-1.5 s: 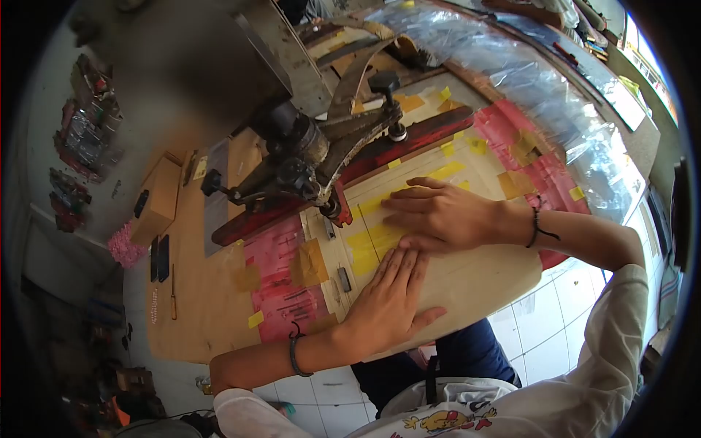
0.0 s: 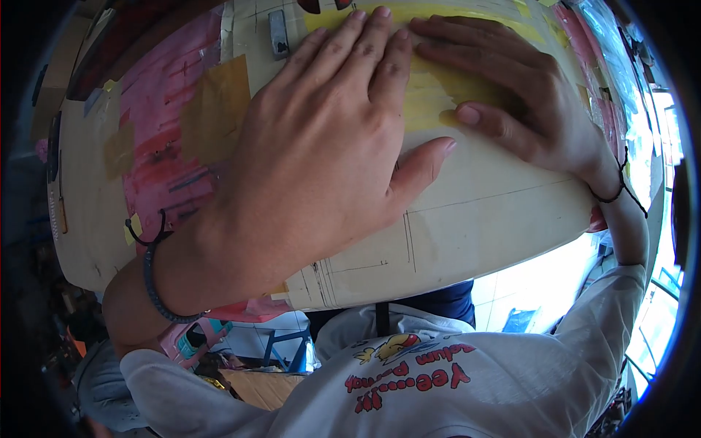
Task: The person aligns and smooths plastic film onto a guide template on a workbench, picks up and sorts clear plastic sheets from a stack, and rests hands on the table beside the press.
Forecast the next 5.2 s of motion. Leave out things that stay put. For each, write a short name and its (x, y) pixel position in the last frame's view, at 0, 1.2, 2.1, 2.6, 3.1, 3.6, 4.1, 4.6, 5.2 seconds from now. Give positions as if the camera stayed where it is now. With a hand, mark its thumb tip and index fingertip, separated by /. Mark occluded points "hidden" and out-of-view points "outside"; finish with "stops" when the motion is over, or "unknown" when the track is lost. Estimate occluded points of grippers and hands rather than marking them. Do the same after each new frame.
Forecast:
left hand: (395, 129)/(378, 37) (421, 146)/(393, 37) (423, 155)/(401, 33) stops
right hand: (462, 112)/(429, 46) (471, 96)/(443, 53) stops

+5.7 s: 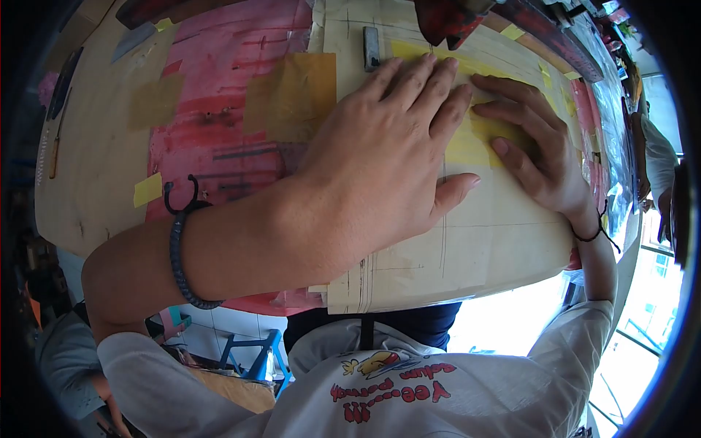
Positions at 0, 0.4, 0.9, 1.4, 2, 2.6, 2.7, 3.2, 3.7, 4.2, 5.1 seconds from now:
clear plastic sheet: (469, 140) (470, 142) (471, 139) (472, 140) (477, 137) (483, 131) (479, 131) (481, 134) (481, 131) (481, 131) (487, 130)
left hand: (467, 176)/(456, 88) (468, 168)/(454, 82) (466, 170)/(456, 81) (466, 170)/(458, 80) (462, 172)/(472, 80) (465, 175)/(473, 81) unknown
right hand: (499, 140)/(484, 108) (499, 140)/(483, 108) (499, 141)/(485, 110) (500, 141)/(486, 111) (503, 146)/(493, 109) (508, 154)/(498, 117) stops

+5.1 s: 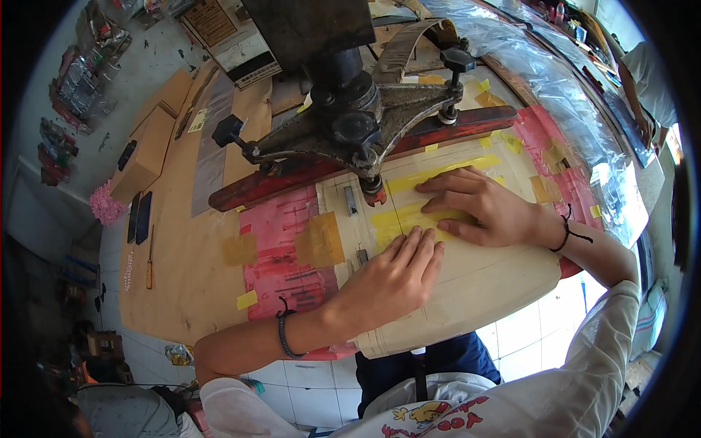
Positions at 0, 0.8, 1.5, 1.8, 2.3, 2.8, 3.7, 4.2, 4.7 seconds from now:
left hand: (419, 268)/(434, 244) (436, 283)/(440, 259) (444, 291)/(453, 272) (448, 304)/(456, 288) (449, 296)/(457, 270) (448, 296)/(459, 268) (441, 284)/(454, 238) (441, 283)/(449, 234) (443, 297)/(447, 258)
right hand: (448, 227)/(432, 211) (449, 232)/(428, 203) (447, 214)/(443, 189) (445, 208)/(440, 179) (446, 203)/(440, 188) (452, 207)/(440, 188) (453, 206)/(465, 200) (458, 193)/(482, 197) (454, 230)/(448, 209)

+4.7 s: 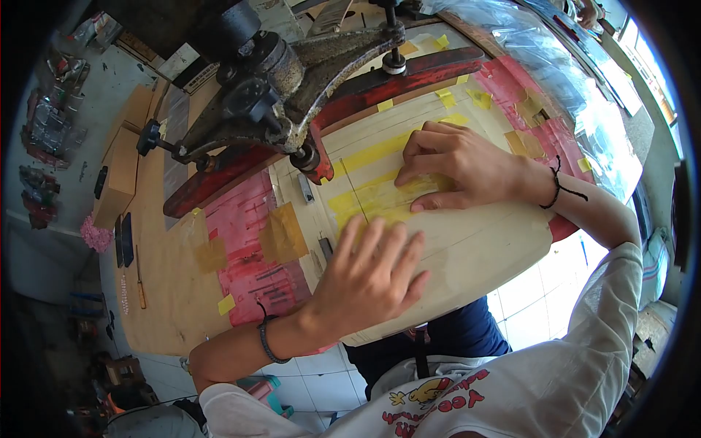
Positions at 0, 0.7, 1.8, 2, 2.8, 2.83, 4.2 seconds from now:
clear plastic sheet: (396, 200) (394, 207) (388, 213) (387, 214) (377, 208) (377, 208) (377, 215)
left hand: (418, 278)/(416, 236) (410, 260)/(386, 214) (389, 249)/(367, 229) (382, 248)/(368, 233) (390, 261)/(377, 235) (390, 260)/(376, 234) (394, 255)/(363, 210)
right hand: (421, 204)/(410, 181) (419, 224)/(394, 189) (420, 220)/(398, 194) (420, 219)/(402, 195) (402, 195)/(379, 167) (402, 195)/(381, 169) (403, 201)/(396, 193)

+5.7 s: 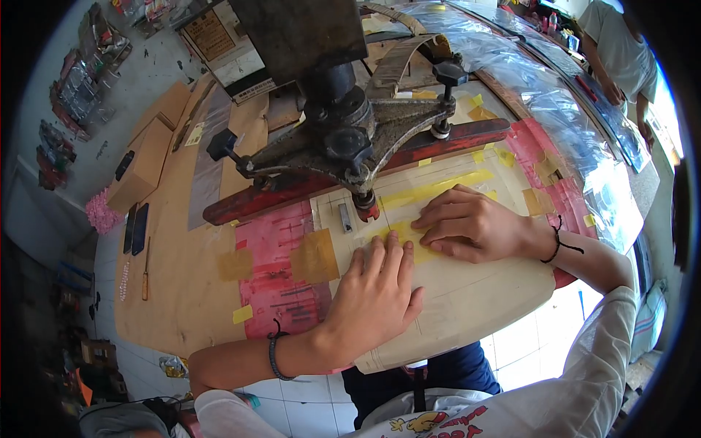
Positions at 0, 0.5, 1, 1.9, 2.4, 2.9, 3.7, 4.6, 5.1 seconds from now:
clear plastic sheet: (425, 241) (420, 244) (420, 244) (420, 244) (420, 244) (420, 244) (420, 244) (420, 244) (458, 293)
left hand: (416, 290)/(403, 246) (417, 294)/(423, 264) (426, 316)/(442, 299) (423, 317)/(446, 298) (424, 317)/(447, 296) (425, 318)/(448, 297) (423, 320)/(448, 298) (427, 314)/(445, 299) (438, 305)/(449, 277)

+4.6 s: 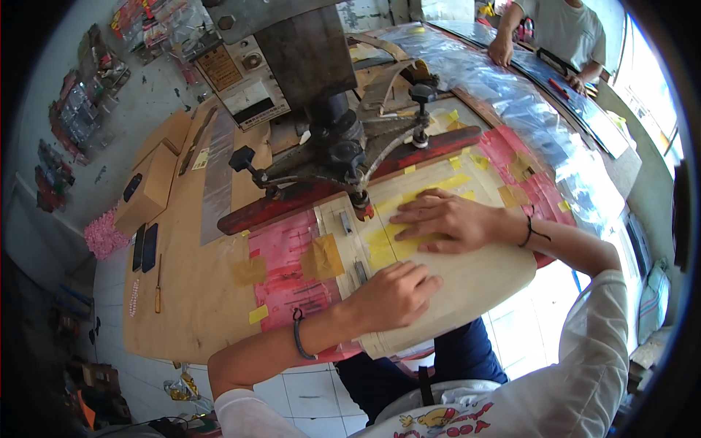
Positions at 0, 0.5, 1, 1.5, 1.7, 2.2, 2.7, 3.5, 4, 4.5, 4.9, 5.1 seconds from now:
clear plastic sheet: (414, 241) (447, 278) (445, 306) (477, 312) (487, 308) (511, 308) (544, 290) (591, 230) (577, 54) (575, 41) outside outside
clear plastic sheet: hidden hidden hidden hidden hidden hidden hidden (516, 337) (548, 319) (552, 345) (585, 329) (559, 332)
left hand: (423, 297)/(436, 282) (430, 287)/(437, 261) (453, 265)/(446, 237) (500, 228)/(491, 231) (538, 241)/(524, 238) (559, 283)/(571, 245) (566, 268)/(584, 222) (594, 209)/(608, 189) unknown
right hand: (424, 252)/(400, 238) (472, 305)/(466, 286) (444, 340)/(443, 331) (483, 331)/(477, 330) (501, 329)/(495, 329) (555, 312)/(547, 313) (563, 305)/(557, 304) (539, 326)/(536, 319) (571, 333)/(557, 321) (546, 369)/(519, 355) (593, 372)/(587, 353) (575, 369)/(574, 367)

